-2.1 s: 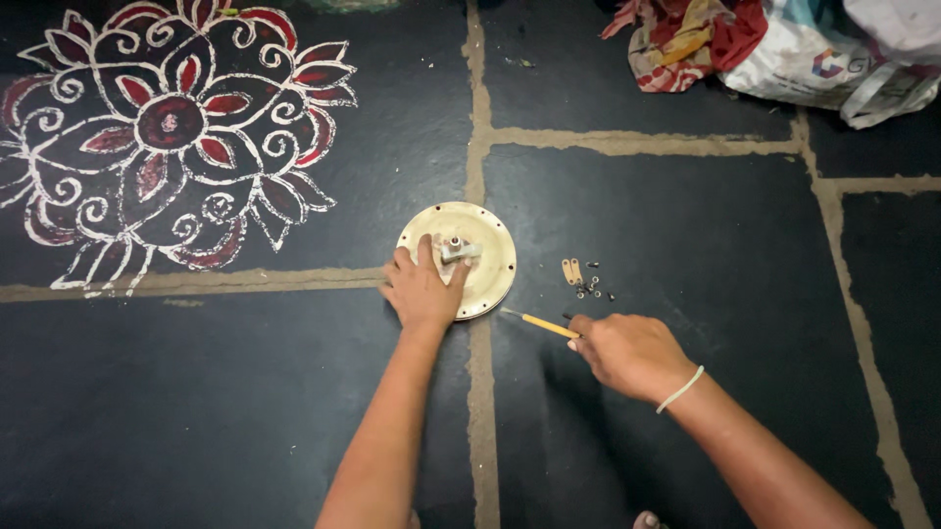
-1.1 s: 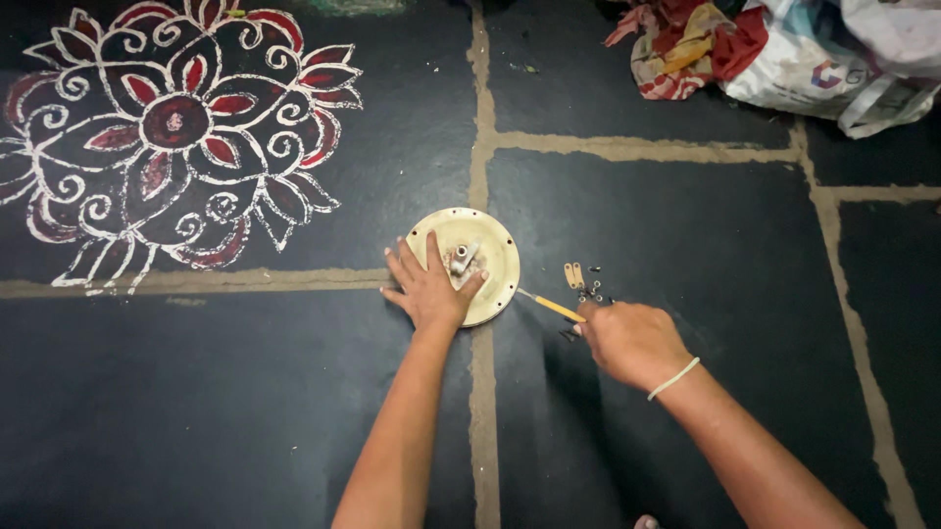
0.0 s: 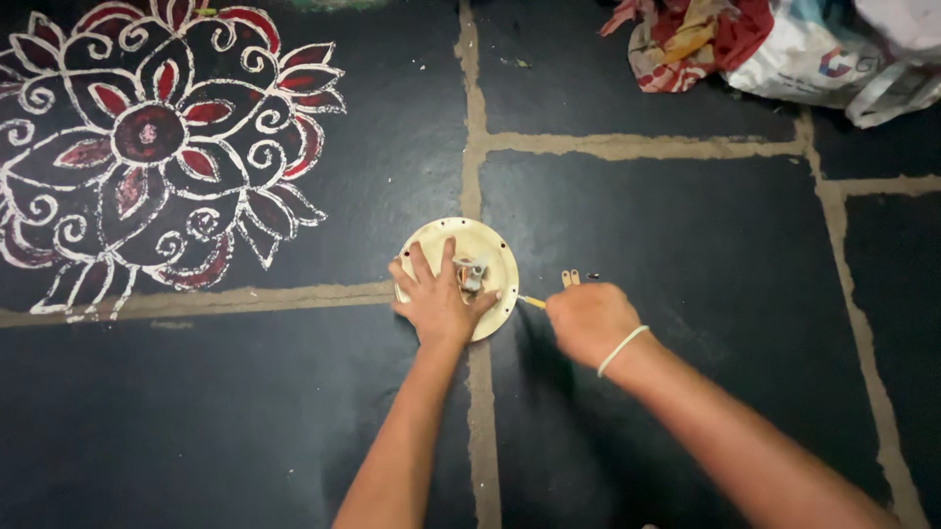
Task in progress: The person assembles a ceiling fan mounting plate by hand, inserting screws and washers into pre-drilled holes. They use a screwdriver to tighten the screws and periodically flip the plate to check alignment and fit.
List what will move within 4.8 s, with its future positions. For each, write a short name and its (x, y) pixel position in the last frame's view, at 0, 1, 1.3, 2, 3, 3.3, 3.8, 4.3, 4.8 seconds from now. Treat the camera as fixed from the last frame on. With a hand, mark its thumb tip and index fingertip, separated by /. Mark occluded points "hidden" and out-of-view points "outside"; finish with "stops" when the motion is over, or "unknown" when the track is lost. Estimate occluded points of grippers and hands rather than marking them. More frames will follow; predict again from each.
yellow screwdriver with green handle: (540, 304) (562, 316) (566, 323) (574, 321) (560, 342) (559, 345) (559, 342) (552, 332) (536, 331)
left hand: (496, 304)/(452, 244) (470, 276)/(439, 242) (468, 276)/(438, 242) (460, 272)/(434, 242) (471, 270)/(439, 243) (472, 270)/(439, 244) (473, 269)/(439, 244) (474, 272)/(441, 245) (480, 283)/(445, 246)
right hand: (563, 325)/(569, 326) (582, 331)/(586, 326) (587, 341)/(584, 324) (599, 340)/(593, 323) (578, 359)/(578, 342) (576, 361)/(578, 345) (573, 357)/(580, 346) (567, 351)/(580, 354) (556, 351)/(559, 358)

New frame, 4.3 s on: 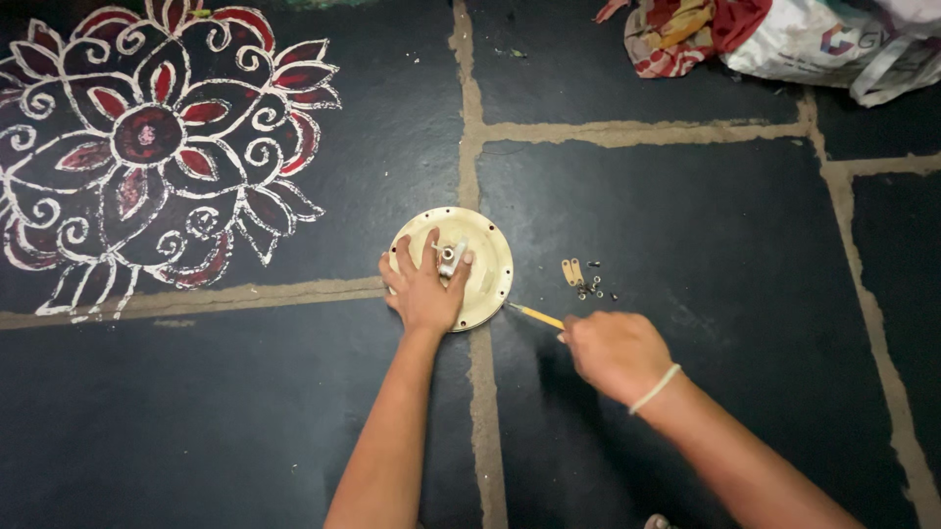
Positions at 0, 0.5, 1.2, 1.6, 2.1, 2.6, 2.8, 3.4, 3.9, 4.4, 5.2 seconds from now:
yellow screwdriver with green handle: (550, 320) (534, 320) (550, 331) (557, 333) (566, 347) (563, 331) (561, 330) (531, 314) (524, 321) (548, 321) (547, 333)
left hand: (471, 262)/(437, 235) (477, 273)/(441, 236) (457, 259)/(421, 238) (466, 263)/(415, 235) (464, 287)/(409, 254) (471, 288)/(403, 241) (470, 288)/(402, 242) (472, 290)/(405, 243) (469, 291)/(408, 242) (463, 277)/(388, 251) (466, 272)/(408, 223)
right hand: (565, 339)/(578, 342) (555, 339)/(558, 346) (565, 357)/(567, 338) (575, 357)/(572, 341) (588, 374)/(584, 350) (586, 361)/(585, 333) (583, 358)/(582, 333) (556, 330)/(563, 334) (545, 353)/(546, 350) (562, 356)/(567, 326) (568, 360)/(568, 330)

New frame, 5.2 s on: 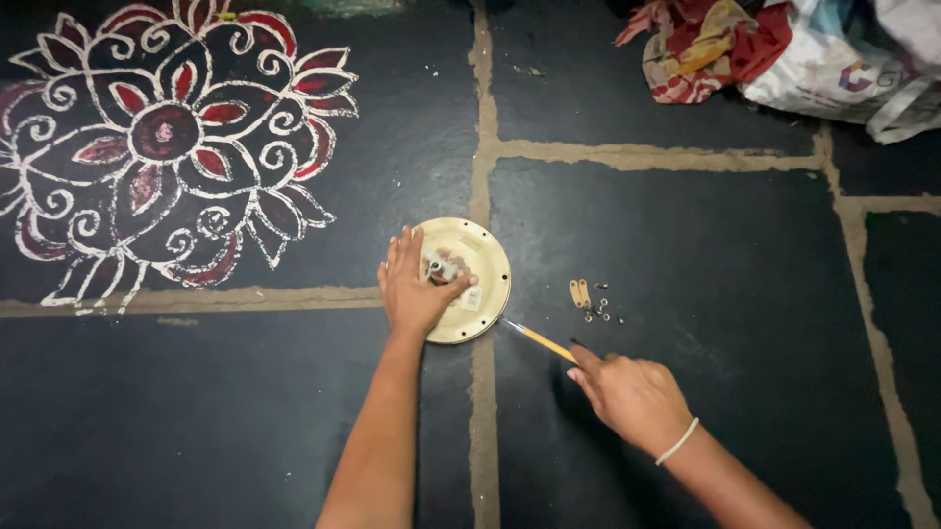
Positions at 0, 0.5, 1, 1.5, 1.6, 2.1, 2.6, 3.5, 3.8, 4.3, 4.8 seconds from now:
yellow screwdriver with green handle: (554, 347) (549, 369) (549, 366) (541, 366) (539, 365) (531, 372) (514, 369) (509, 359) (485, 356) (484, 354) (514, 348)
left hand: (476, 282)/(422, 230) (474, 282)/(420, 243) (466, 293)/(402, 261) (468, 294)/(389, 270) (460, 293)/(393, 274) (410, 318)/(420, 312) (463, 332)/(463, 330) (445, 329)/(461, 327) (437, 318)/(459, 325) (431, 308)/(403, 313) (497, 287)/(448, 213)
right hand: (573, 375)/(575, 345) (571, 397)/(564, 364) (570, 395)/(565, 365) (560, 390)/(556, 367) (558, 389)/(553, 364) (547, 394)/(542, 367) (533, 390)/(529, 369) (532, 385)/(529, 370) (504, 388)/(508, 390) (503, 382)/(506, 385) (540, 374)/(534, 349)

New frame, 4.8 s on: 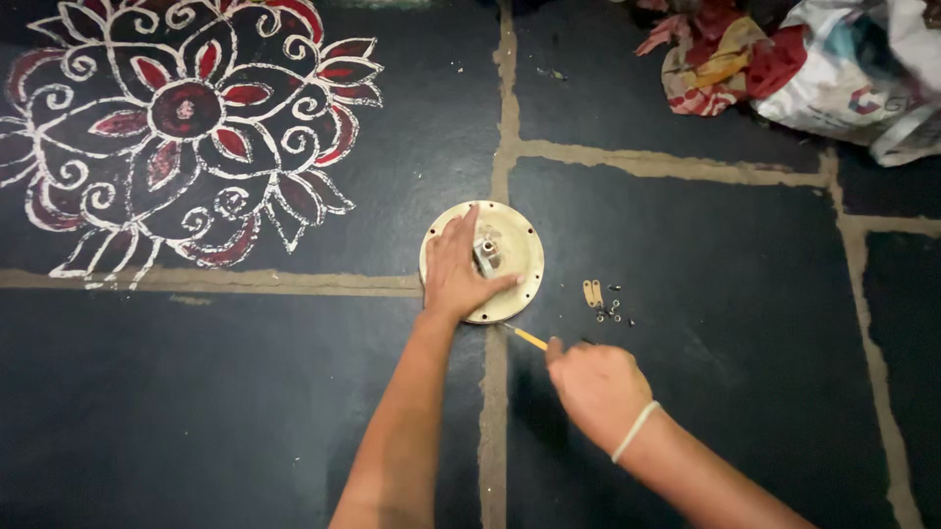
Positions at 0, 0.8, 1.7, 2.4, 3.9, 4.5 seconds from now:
round cream fan motor housing: (482, 263) (486, 261) (479, 255) (486, 242) (460, 217) (471, 235)
yellow screwdriver with green handle: (537, 341) (569, 324) (565, 335) (556, 328) (433, 284) (562, 342)
left hand: (521, 281)/(477, 206) (526, 268)/(480, 218) (516, 260)/(463, 218) (513, 247)/(471, 201) (454, 185)/(443, 188) (484, 222)/(463, 196)
right hand: (562, 367)/(556, 343) (601, 363)/(583, 330) (599, 388)/(581, 348) (567, 377)/(571, 344) (461, 311)/(464, 298) (566, 370)/(565, 357)

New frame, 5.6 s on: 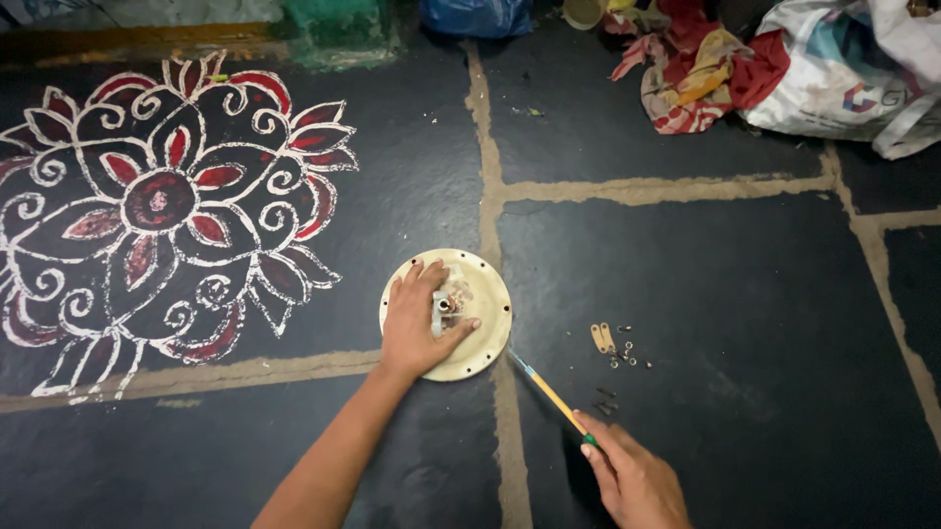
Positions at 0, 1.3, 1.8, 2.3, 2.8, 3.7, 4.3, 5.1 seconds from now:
round cream fan motor housing: (447, 314) (457, 314) (459, 317) (464, 318) (466, 323) (451, 313) (458, 311) (445, 308)
yellow screwdriver with green handle: (563, 407) (541, 413) (523, 386) (525, 382) (532, 378) (548, 386) (568, 376) (552, 361)
left hand: (476, 322)/(446, 275) (472, 313)/(440, 273) (485, 322)/(443, 280) (485, 323)/(447, 280) (479, 324)/(445, 283) (470, 308)/(435, 266) (459, 300)/(438, 271) (456, 299)/(422, 267)
right hand: (587, 448)/(577, 410) (572, 458)/(557, 418) (543, 424)/(543, 415) (545, 411)/(548, 413) (549, 400)/(554, 408) (576, 440)/(559, 402) (597, 423)/(585, 385) (570, 406)/(565, 373)

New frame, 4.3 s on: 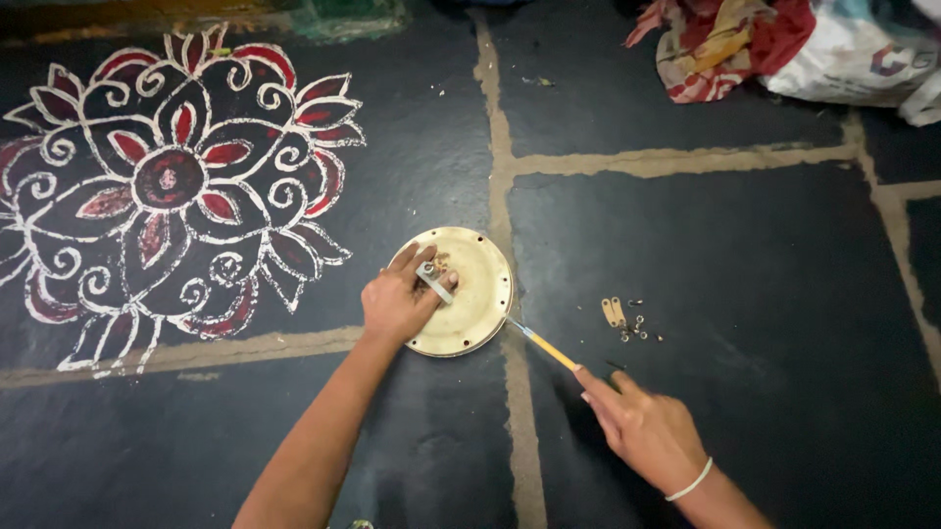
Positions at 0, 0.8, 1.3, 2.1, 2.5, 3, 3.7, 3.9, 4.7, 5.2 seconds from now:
round cream fan motor housing: (451, 291) (439, 288) (427, 290) (465, 328) (462, 326) (485, 332) (478, 324) (478, 338) (473, 321) (474, 321)
yellow screwdriver with green handle: (559, 356) (544, 341) (537, 344) (576, 355) (591, 366) (586, 379) (557, 414) (570, 429) (584, 375) (563, 383)
left hand: (452, 279)/(432, 251) (450, 278)/(417, 247) (419, 273)/(400, 252) (445, 292)/(442, 286) (441, 285)/(439, 287) (493, 316)/(475, 287) (505, 332)/(484, 290) (504, 336)/(479, 295) (484, 307)/(451, 267) (500, 325)/(464, 267)
right hand: (586, 401)/(576, 364) (561, 385)/(557, 352) (563, 391)/(558, 357) (602, 389)/(596, 361) (619, 401)/(607, 366) (616, 408)/(604, 382) (593, 473)/(572, 430) (602, 480)/(583, 434) (621, 423)/(598, 379) (604, 430)/(582, 395)

